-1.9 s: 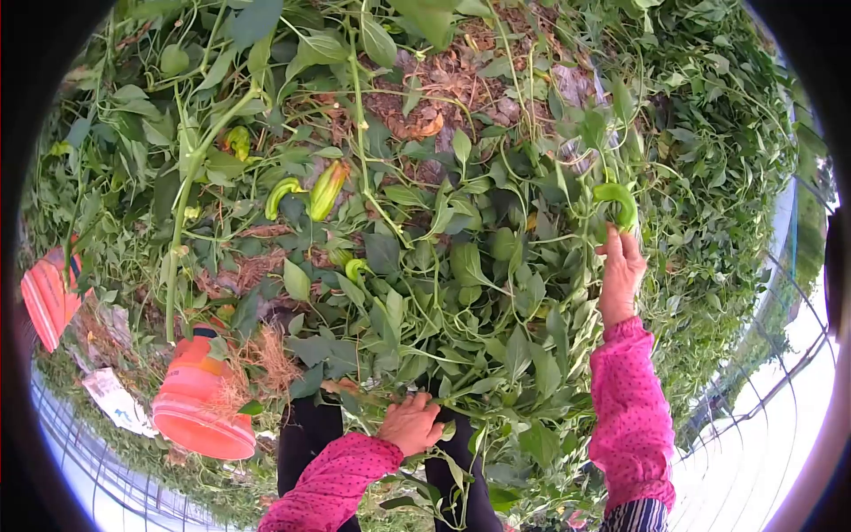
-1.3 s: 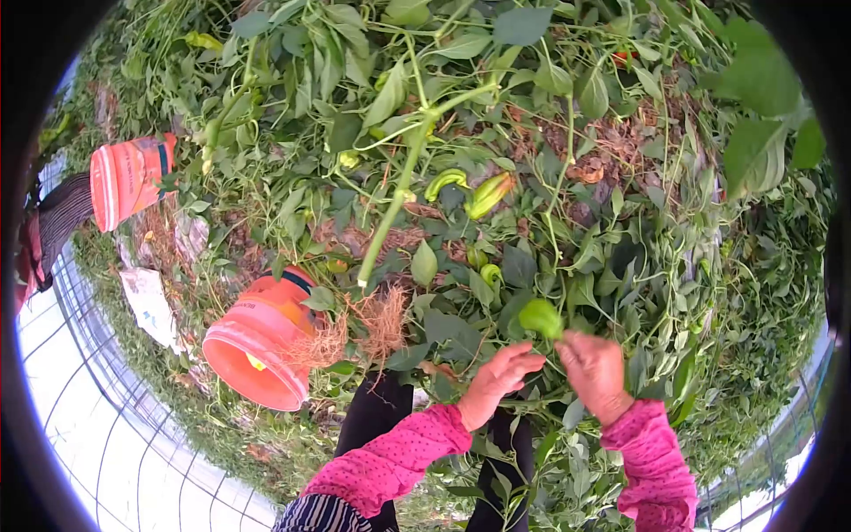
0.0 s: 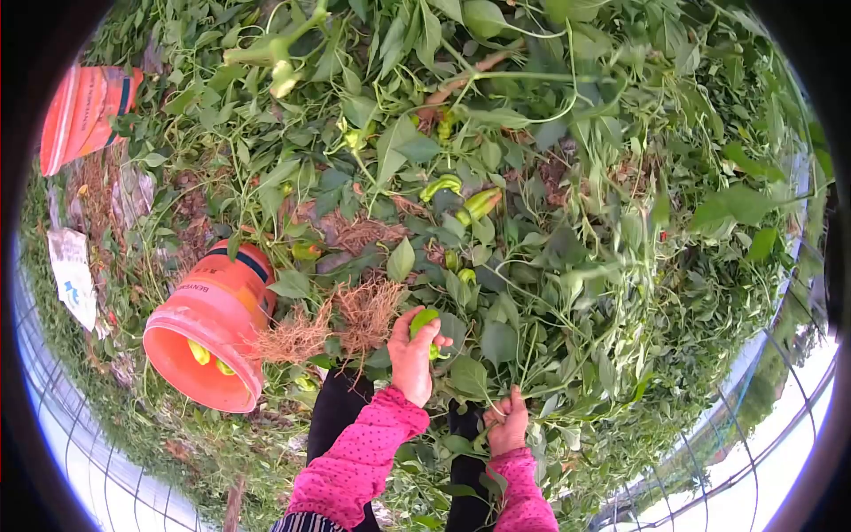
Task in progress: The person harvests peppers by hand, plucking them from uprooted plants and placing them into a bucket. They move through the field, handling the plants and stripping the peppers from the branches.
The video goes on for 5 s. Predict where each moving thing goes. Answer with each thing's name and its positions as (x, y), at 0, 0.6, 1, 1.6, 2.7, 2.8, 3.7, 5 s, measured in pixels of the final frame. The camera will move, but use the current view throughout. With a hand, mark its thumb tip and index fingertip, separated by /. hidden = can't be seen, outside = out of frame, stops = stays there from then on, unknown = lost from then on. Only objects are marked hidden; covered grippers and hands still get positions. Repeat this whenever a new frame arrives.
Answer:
curved green pepper: (425, 326) (406, 317) (386, 311) (373, 296) (364, 288) (364, 288) (387, 322) (313, 333)
uprooted pepper plant with bushy roots: (505, 372) (462, 386) stops
uprooted pepper plant with long branches: (545, 60) (545, 60) (545, 60) (545, 60) (545, 60) (545, 60) (562, 273) (608, 355)
left hand: (434, 325)/(427, 312) (418, 315)/(407, 299) (394, 308)/(390, 294) (379, 292)/(379, 279) (369, 285)/(370, 272) (369, 286)/(371, 273) (408, 328)/(377, 291) (329, 337)/(301, 311)
right hand: (519, 385)/(514, 393) (498, 285)/(507, 293) (404, 186)/(420, 174) (376, 153)/(383, 144) (516, 319)/(527, 308) (504, 242)/(511, 219) (397, 347)/(401, 335) (518, 375)/(537, 381)

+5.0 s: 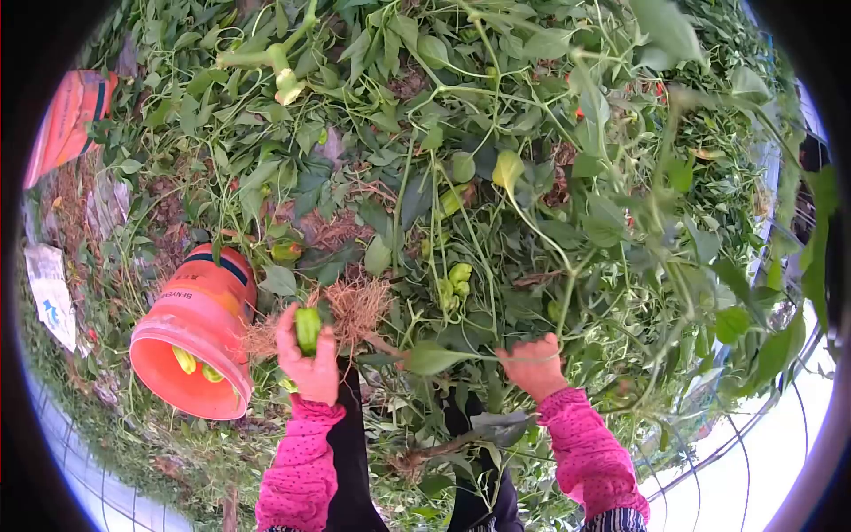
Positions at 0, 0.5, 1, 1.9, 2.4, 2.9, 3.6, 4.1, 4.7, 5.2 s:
uprooted pepper plant with long branches: (585, 332) (600, 415) (605, 412) (619, 395) (637, 394) (623, 400) (646, 407) (643, 392) (630, 378) (609, 378)
pale yellow-green wrinkled pepper: (456, 283) (456, 283) (456, 283) (439, 275) (401, 313) (373, 375) (413, 328) stops
curved green pepper: hidden (577, 323) (577, 323) (577, 323) (577, 323) (577, 323) (577, 323) (560, 336) hidden hidden
left hand: (322, 332)/(294, 308) (143, 358)/(135, 361) (350, 358)/(347, 342) (453, 292)/(448, 266) (446, 333)/(427, 312) (417, 365)/(414, 367) (541, 383)/(546, 374) (557, 365)/(560, 356) (509, 379)/(505, 372) (532, 395)/(524, 395)
right hand: (502, 357)/(519, 362) (555, 409)/(561, 404) (562, 404)/(563, 401) (551, 403)/(558, 397) (549, 388)/(558, 380) (543, 379)/(549, 373) (579, 418)/(576, 416) (579, 416)/(573, 412) (519, 369)/(534, 334) (514, 379)/(520, 364)

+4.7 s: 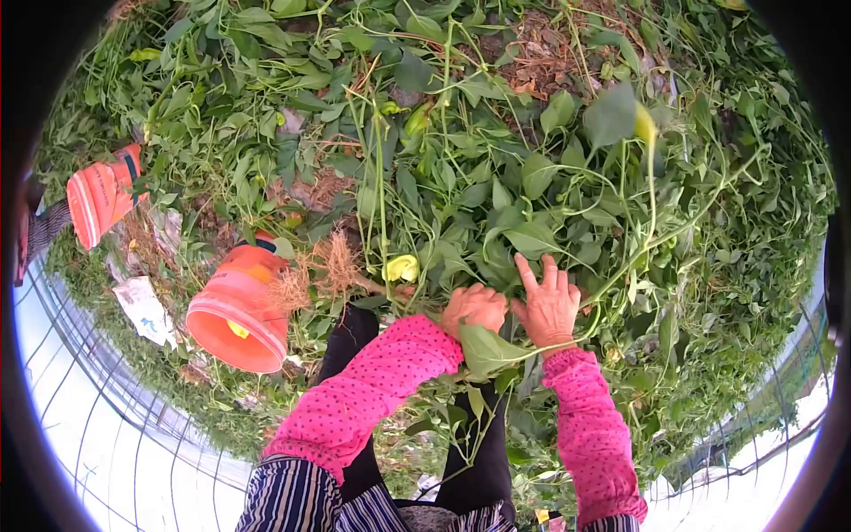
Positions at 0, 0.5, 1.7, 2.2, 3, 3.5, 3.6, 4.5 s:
orange plastic bucket: (242, 309) (242, 309) (242, 309) (236, 308) (227, 309) (217, 304) (212, 303) (190, 286)
uprooted pepper plant with long branches: (565, 326) (487, 320) (193, 370) (173, 371) (173, 371) hidden hidden hidden
pepper plant with thick forked cut stem: hidden hidden (181, 85) (181, 85) (179, 83) (258, 117) (270, 110) (353, 87)
left hand: (500, 318)/(497, 309) (519, 341)/(511, 340) (231, 382)/(233, 378) (194, 315)/(187, 293) (197, 302)/(198, 293) (200, 308)/(198, 293) (201, 307)/(199, 291) (236, 144)/(242, 149)
right hand: (519, 304)/(526, 256) (512, 319)/(521, 298) (382, 274)/(387, 297) (373, 338)/(383, 333) (132, 137)/(162, 118) (248, 207)/(261, 195) (260, 212)/(272, 195) (372, 185)/(389, 158)

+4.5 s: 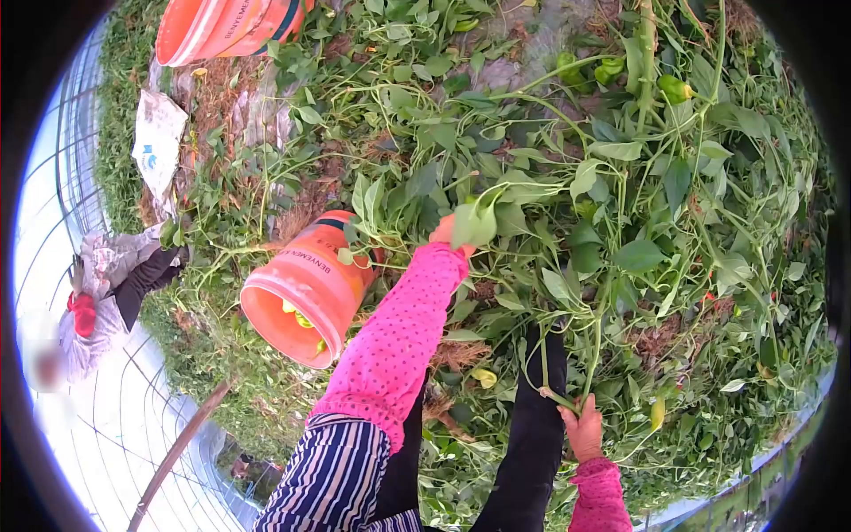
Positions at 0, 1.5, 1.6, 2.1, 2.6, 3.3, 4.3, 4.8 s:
orange plastic bucket: (310, 289) (296, 302) (294, 304) (286, 314) (284, 316) (284, 316) (284, 316) (296, 301)
pepper plant with thick forked cut stem: (585, 293) (641, 432) (631, 466) outside hidden hidden hidden hidden
left hand: (478, 218)/(471, 217) (283, 378)/(292, 370) (281, 380)/(290, 373) (270, 386)/(279, 380) unknown
right hand: (561, 409)/(578, 405) outside outside outside unknown

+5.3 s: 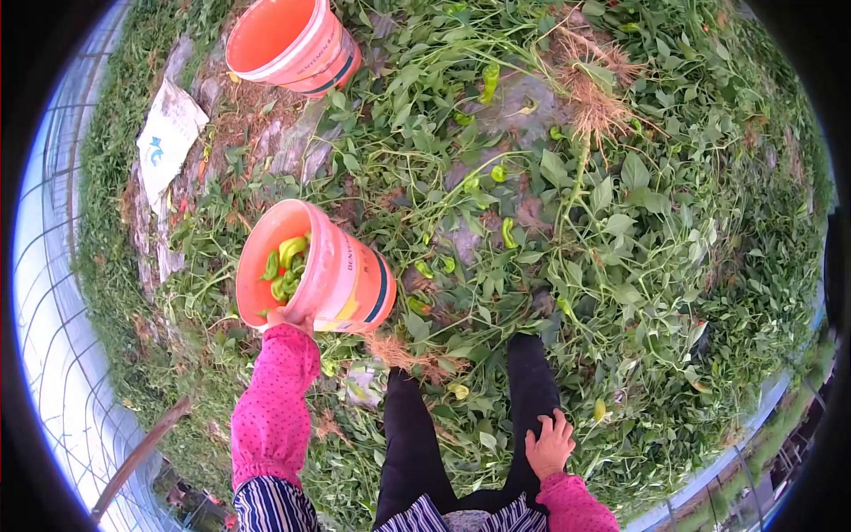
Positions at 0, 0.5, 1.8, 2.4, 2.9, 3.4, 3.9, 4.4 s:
orange plastic bucket: (312, 270) (352, 157) (369, 167) stops
leafy pepper branch: (472, 313) (472, 313) (466, 261) (506, 310) (584, 396) (625, 462) (701, 253) (663, 87)
left hand: (282, 304)/(296, 297) (323, 212)/(331, 208) (485, 264)/(486, 264) (497, 341)/(497, 329) (556, 433)/(557, 411) outside/(626, 519) (659, 249)/(649, 263) (678, 17)/(674, 40)
right hand: (530, 435)/(543, 419) (533, 428)/(543, 416) (498, 329)/(497, 328) (533, 321)/(539, 307) (617, 422)/(604, 437) (714, 467)/(702, 458) unknown

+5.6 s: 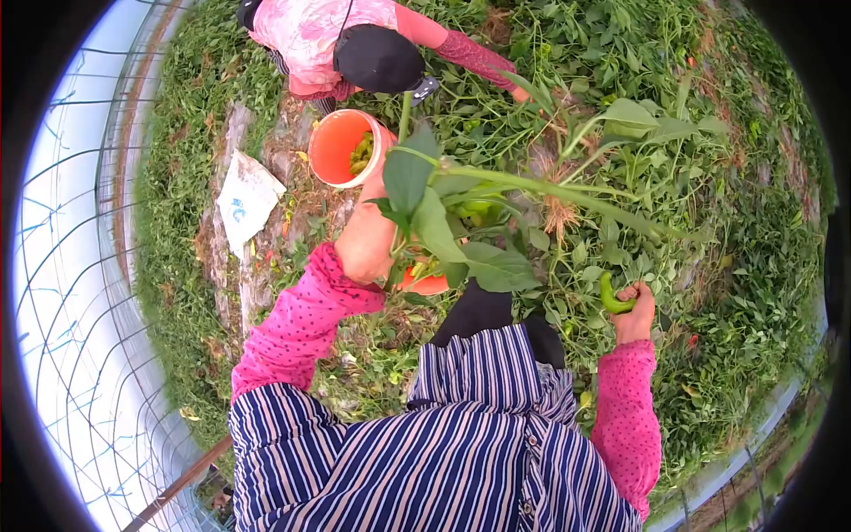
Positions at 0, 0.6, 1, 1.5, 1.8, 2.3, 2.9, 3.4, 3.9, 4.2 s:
leafy pepper branch: (459, 193) (484, 199) (587, 297) (601, 345) (600, 336) (582, 312) (501, 145) (605, 265) (711, 335) (661, 448)
plump green pepper: (479, 210) (485, 232) hidden hidden hidden hidden (471, 280) hidden hidden hidden
left hand: (423, 185)/(435, 185) (443, 212)/(441, 224) (550, 279)/(562, 282) (576, 317)/(586, 304) (559, 311)/(563, 320) (566, 317)/(564, 342) (430, 144)/(446, 164) (584, 271)/(574, 246) (611, 353)/(634, 338) (633, 448)/(648, 438)
right hand: (638, 279)/(636, 286) (560, 252)/(556, 248) (548, 304)/(554, 262) (585, 356)/(588, 324) (587, 341)/(597, 326) (586, 301)/(592, 292) (514, 281)/(522, 274) (598, 273)/(583, 254) (679, 350)/(683, 352) (615, 450)/(617, 458)

